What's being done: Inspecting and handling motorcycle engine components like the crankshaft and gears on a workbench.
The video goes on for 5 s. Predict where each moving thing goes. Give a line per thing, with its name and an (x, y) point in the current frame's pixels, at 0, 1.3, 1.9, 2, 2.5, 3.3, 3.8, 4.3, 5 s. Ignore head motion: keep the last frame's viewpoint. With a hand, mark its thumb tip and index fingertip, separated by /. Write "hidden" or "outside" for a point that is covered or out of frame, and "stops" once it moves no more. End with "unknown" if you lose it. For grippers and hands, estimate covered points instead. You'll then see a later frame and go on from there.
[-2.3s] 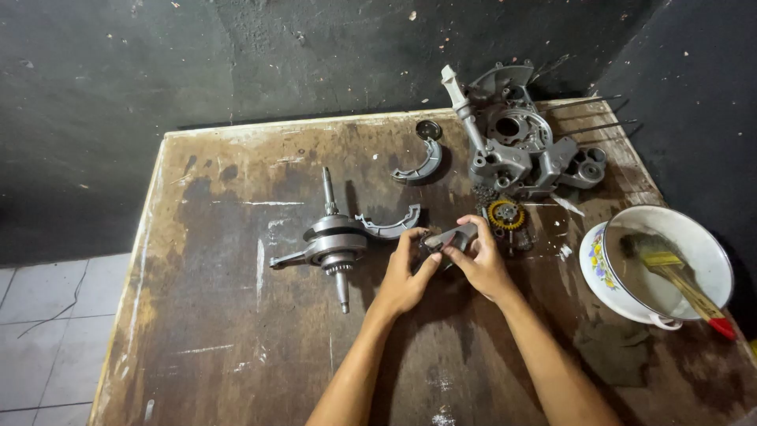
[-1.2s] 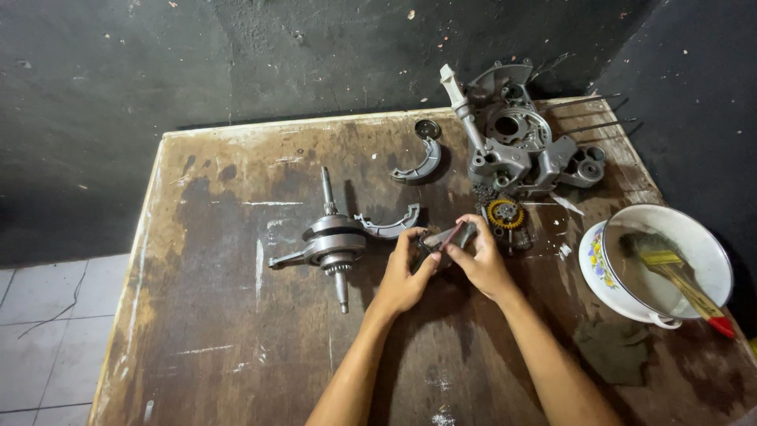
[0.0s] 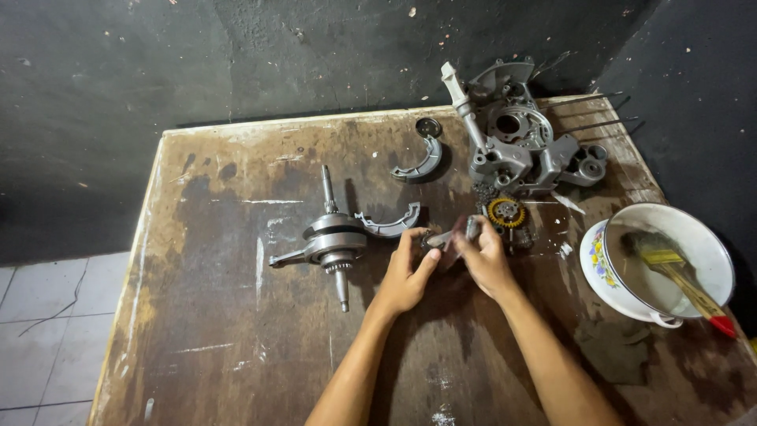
right hand: (458, 235)/(463, 224) (451, 243)/(460, 223) (450, 248)/(462, 225) (454, 240)/(460, 226) (452, 243)/(458, 220) (448, 249)/(457, 223) (458, 239)/(466, 220) (466, 232)/(463, 227) (452, 249)/(460, 227)

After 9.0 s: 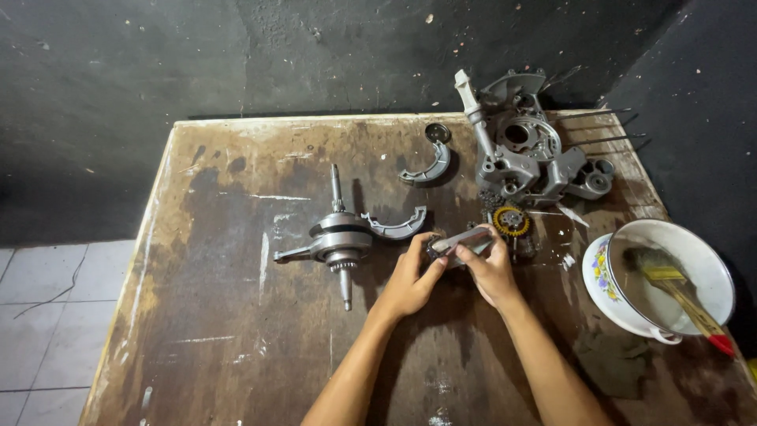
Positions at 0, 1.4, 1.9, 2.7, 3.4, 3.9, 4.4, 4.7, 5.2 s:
right hand: (460, 250)/(470, 233) (467, 251)/(470, 233) (465, 252)/(466, 237) (470, 244)/(472, 233) (468, 253)/(467, 235) (467, 246)/(483, 215) (462, 246)/(465, 224) (457, 250)/(455, 233) (456, 250)/(472, 211)

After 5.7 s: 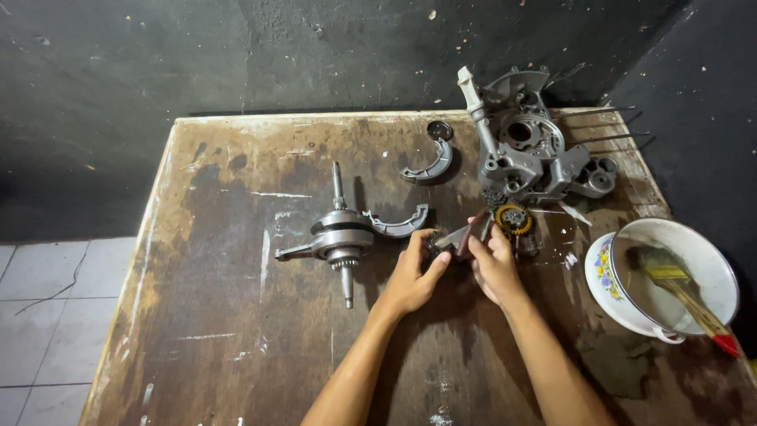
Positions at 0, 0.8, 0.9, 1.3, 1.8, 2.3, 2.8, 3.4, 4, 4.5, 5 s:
right hand: (469, 239)/(471, 221) (467, 241)/(470, 225) (461, 249)/(469, 226) (472, 240)/(472, 227) (462, 250)/(472, 227) (459, 254)/(471, 227) (465, 247)/(471, 227) (461, 250)/(471, 226) (459, 250)/(470, 231) (464, 245)/(468, 229) (467, 241)/(468, 225)

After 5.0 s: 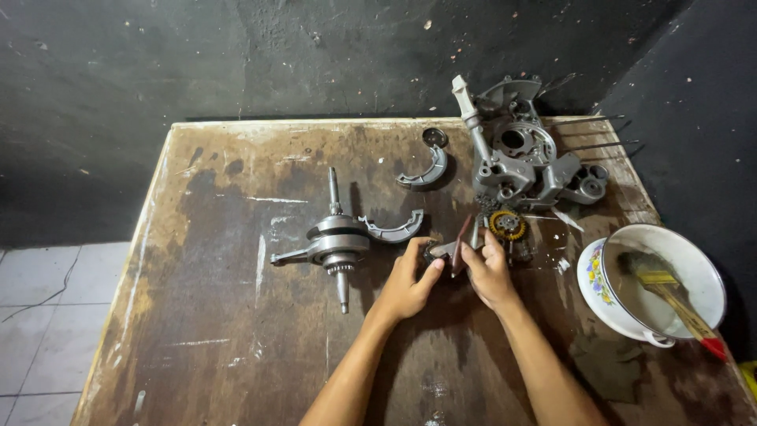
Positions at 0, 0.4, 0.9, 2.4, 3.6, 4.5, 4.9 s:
left hand: (441, 262)/(435, 243) (441, 262)/(435, 245) (443, 266)/(437, 245) (445, 265)/(436, 243) (454, 273)/(439, 240) (452, 268)/(440, 239) (446, 264)/(437, 239)

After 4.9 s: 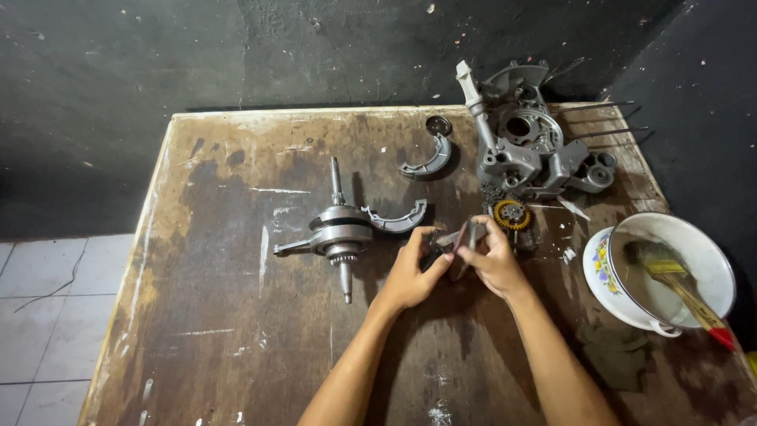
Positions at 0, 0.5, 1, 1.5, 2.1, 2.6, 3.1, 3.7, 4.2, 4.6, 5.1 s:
folded grey and reddish sandpaper: (464, 241) (466, 239) (466, 236) (464, 238) (462, 239) (462, 238) (460, 238) (460, 235) (451, 229) (447, 246) (451, 229)
left hand: (450, 256)/(440, 231) (451, 258)/(440, 231) (449, 257)/(439, 231) (449, 258)/(440, 232) (448, 257)/(440, 232) (449, 257)/(440, 233) (449, 257)/(439, 232) (450, 256)/(437, 230) (434, 252)/(427, 222) (432, 249)/(429, 223) (432, 247)/(423, 220)
right hand: (461, 251)/(469, 224) (463, 244)/(471, 225) (462, 240)/(469, 227) (463, 239)/(469, 227) (457, 250)/(466, 226) (465, 238)/(468, 227) (462, 238)/(466, 227) (457, 235)/(467, 233) (455, 244)/(453, 221) (450, 260)/(447, 240) (457, 243)/(459, 222)

